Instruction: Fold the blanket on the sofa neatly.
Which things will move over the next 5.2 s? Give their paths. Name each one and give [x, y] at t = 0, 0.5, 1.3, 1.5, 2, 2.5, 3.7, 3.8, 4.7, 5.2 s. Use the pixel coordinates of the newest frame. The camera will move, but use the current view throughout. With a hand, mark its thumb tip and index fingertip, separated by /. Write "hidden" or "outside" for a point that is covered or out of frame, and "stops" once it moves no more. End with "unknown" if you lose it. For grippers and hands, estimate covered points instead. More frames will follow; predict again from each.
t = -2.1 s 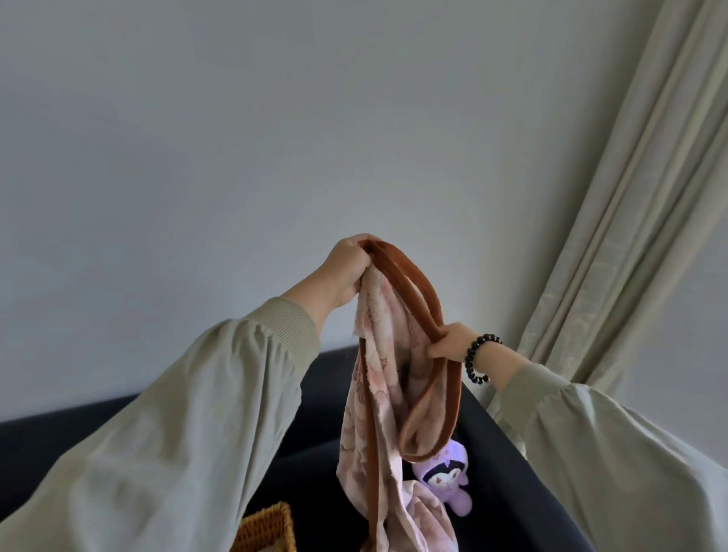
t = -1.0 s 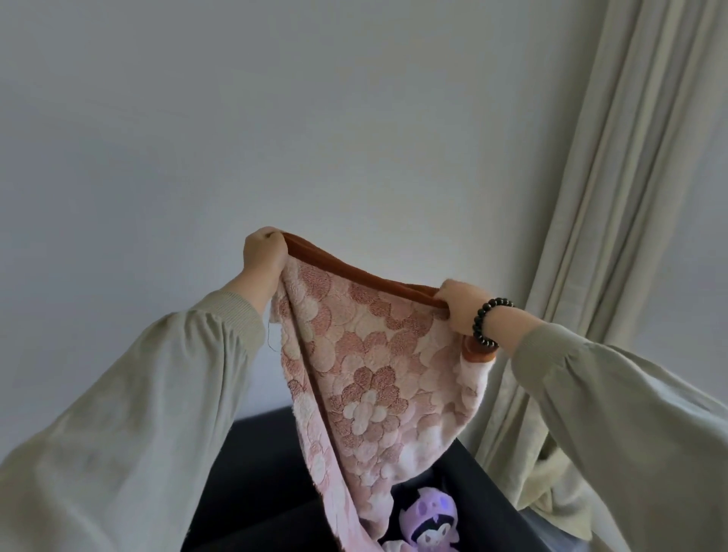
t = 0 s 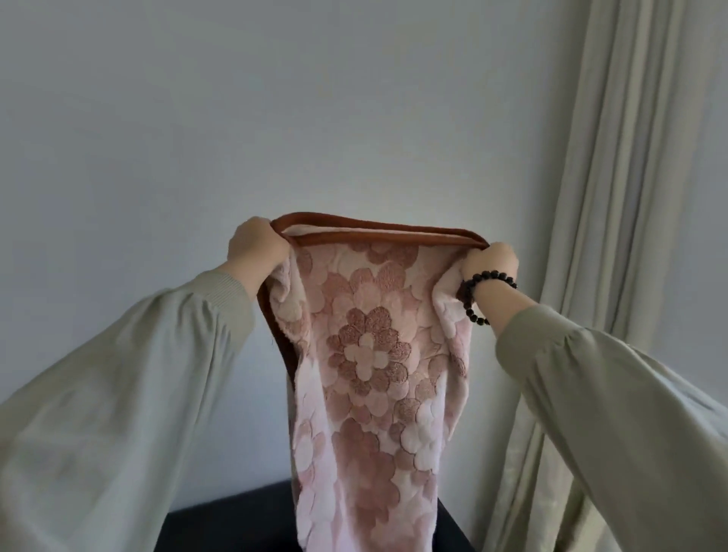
pink floral blanket with brown trim: [367, 381] [360, 349] [353, 467] [352, 472] [360, 508] [349, 507] [363, 508] [361, 519] [365, 516] [372, 508]
left hand: [272, 245]/[277, 243] [238, 195]/[251, 191] [311, 339]/[311, 345] [320, 332]/[327, 342] [279, 392]/[279, 391] [263, 387]/[316, 405] [323, 419]/[318, 433] [315, 418]/[312, 429] [256, 385]/[269, 373] [244, 367]/[260, 347]
right hand: [487, 256]/[480, 260] [476, 219]/[469, 201] [421, 341]/[404, 346] [392, 350]/[390, 365] [427, 366]/[420, 373] [423, 349]/[428, 347] [417, 368]/[408, 370] [432, 365]/[422, 370] [479, 378]/[472, 371] [502, 363]/[504, 363]

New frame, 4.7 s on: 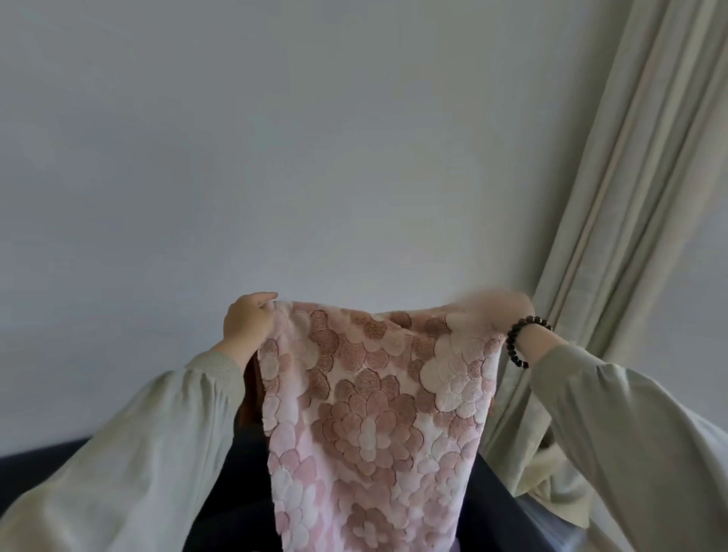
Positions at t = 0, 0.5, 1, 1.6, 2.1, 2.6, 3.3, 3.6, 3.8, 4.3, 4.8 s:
pink floral blanket with brown trim: [373, 423] [379, 417] [381, 425] [381, 445] [381, 448] [379, 411] [373, 371] [378, 402] [375, 393] [356, 427] [352, 442]
left hand: [261, 304]/[274, 294] [247, 287]/[262, 267] [281, 306]/[267, 280] [260, 307]/[271, 296] [305, 338]/[296, 317] [258, 293]/[273, 283] [267, 250]/[268, 254] [309, 276]/[297, 283] [321, 248]/[312, 255] [361, 292]/[369, 311] [354, 352]/[363, 340]
right hand: [493, 299]/[486, 292] [520, 284]/[521, 285] [533, 274]/[531, 273] [537, 318]/[516, 312] [515, 345]/[506, 335] [508, 298]/[520, 293] [487, 249]/[495, 266] [458, 286]/[466, 306] [454, 260]/[456, 269] [391, 294]/[386, 309] [399, 303]/[380, 332]

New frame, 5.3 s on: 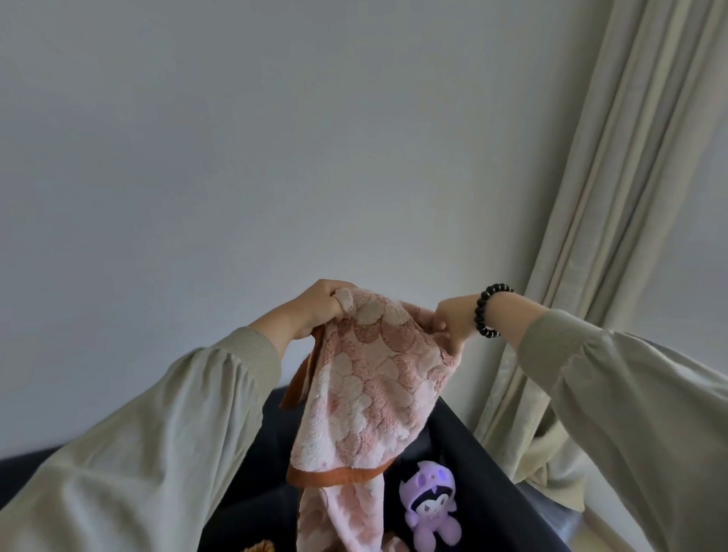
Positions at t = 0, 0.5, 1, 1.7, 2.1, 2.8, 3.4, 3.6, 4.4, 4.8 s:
pink floral blanket with brown trim: [364, 404] [367, 328] [362, 262] [376, 251] [372, 287] [380, 341] [383, 364] [384, 366] [376, 371] [374, 372]
left hand: [342, 315]/[369, 303] [310, 198]/[319, 195] [278, 131]/[289, 89] [345, 210]/[349, 211] [339, 212]/[344, 221] [336, 236]/[314, 219] [335, 240]/[339, 221] [356, 285]/[347, 234] [333, 296]/[338, 241] [321, 277]/[315, 273]
right hand: [446, 352]/[445, 342] [438, 183]/[448, 182] [403, 176]/[407, 169] [411, 162]/[414, 157] [411, 239]/[398, 254] [431, 224]/[409, 239] [442, 264]/[441, 252] [438, 261]/[439, 253] [445, 281]/[436, 238] [442, 268]/[451, 270]

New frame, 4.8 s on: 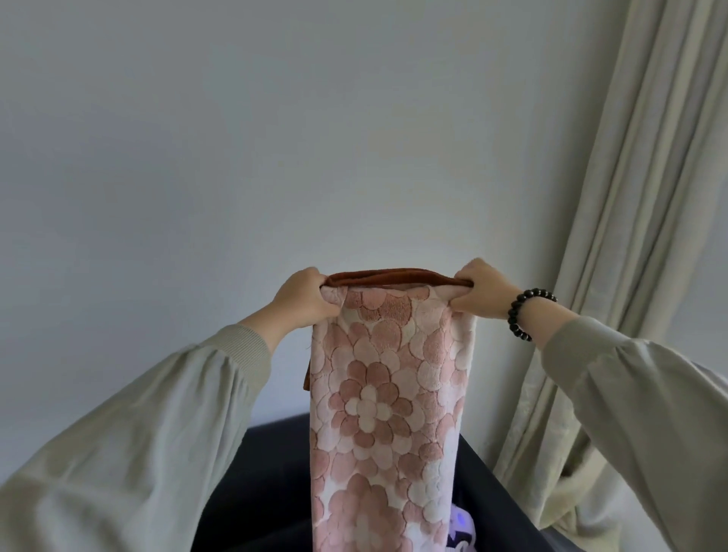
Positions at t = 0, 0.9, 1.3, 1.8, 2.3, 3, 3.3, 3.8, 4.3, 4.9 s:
pink floral blanket with brown trim: [387, 410] [414, 406] [383, 423] [383, 367] [398, 474] outside outside outside outside outside
left hand: [332, 308]/[326, 304] [370, 313]/[375, 307] [357, 307]/[360, 304] [342, 251]/[335, 246] [356, 427]/[350, 410] outside outside outside outside outside
right hand: [457, 299]/[466, 301] [462, 248]/[458, 279] [444, 315]/[441, 317] [442, 254]/[436, 259] [471, 412]/[462, 404] outside outside outside outside outside

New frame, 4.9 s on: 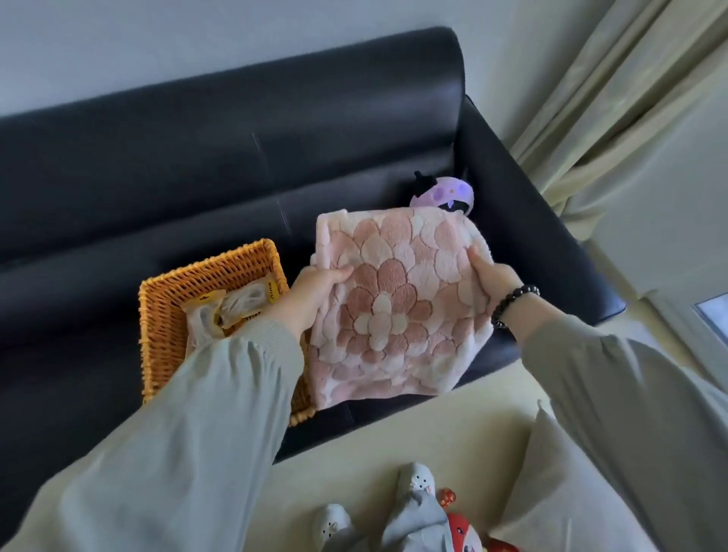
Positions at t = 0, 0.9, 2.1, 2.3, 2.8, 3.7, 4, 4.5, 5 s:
pink floral blanket with brown trim: [395, 305] outside [484, 83] [468, 211] [430, 332] [400, 330] [404, 336] [400, 335] [397, 336]
left hand: [355, 271]/[354, 275] outside outside [398, 172]/[408, 180] [382, 323]/[392, 333] [388, 361]/[383, 330] [371, 340]/[338, 337] [378, 360]/[361, 326] [417, 362]/[407, 332]
right hand: [466, 245]/[463, 274] outside outside [542, 141]/[553, 166] [486, 302]/[486, 320] [437, 334]/[451, 330] [440, 340]/[440, 346] [456, 363]/[453, 343] [459, 385]/[477, 376]

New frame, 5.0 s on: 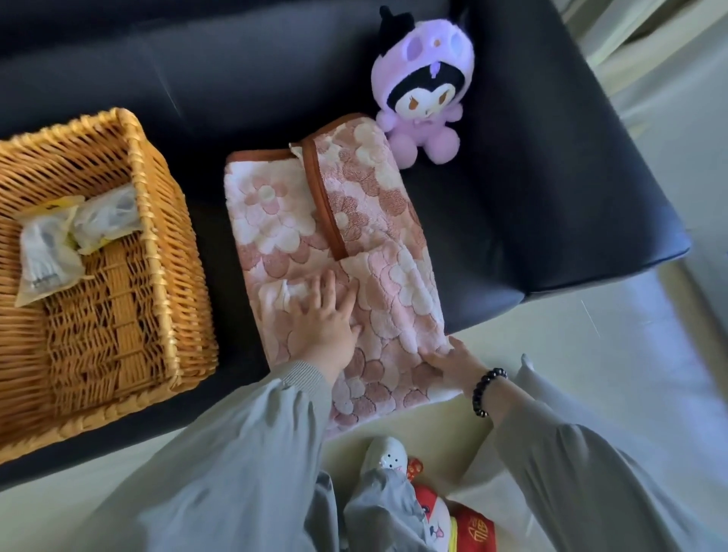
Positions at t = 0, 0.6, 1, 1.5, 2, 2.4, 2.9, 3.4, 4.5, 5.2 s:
pink floral blanket with brown trim: [339, 279] [345, 297] [346, 275] [342, 244] [338, 232] [343, 255] [322, 227] [335, 245] [306, 200] [299, 191]
left hand: [361, 317]/[352, 275] [359, 322]/[354, 291] [374, 385]/[367, 277] [342, 281]/[337, 214] [358, 288]/[361, 197] [282, 251]/[316, 244] [278, 185]/[281, 138] [276, 212]/[226, 229] [288, 150]/[273, 144] [293, 183]/[279, 150]
right hand: [419, 351]/[447, 337] [404, 341]/[408, 355] [421, 265]/[418, 289] [425, 217]/[433, 204] [441, 259]/[439, 240] [427, 206]/[430, 224] [378, 169]/[399, 152] [358, 212]/[398, 231] [322, 154]/[333, 127] [323, 180]/[329, 153]

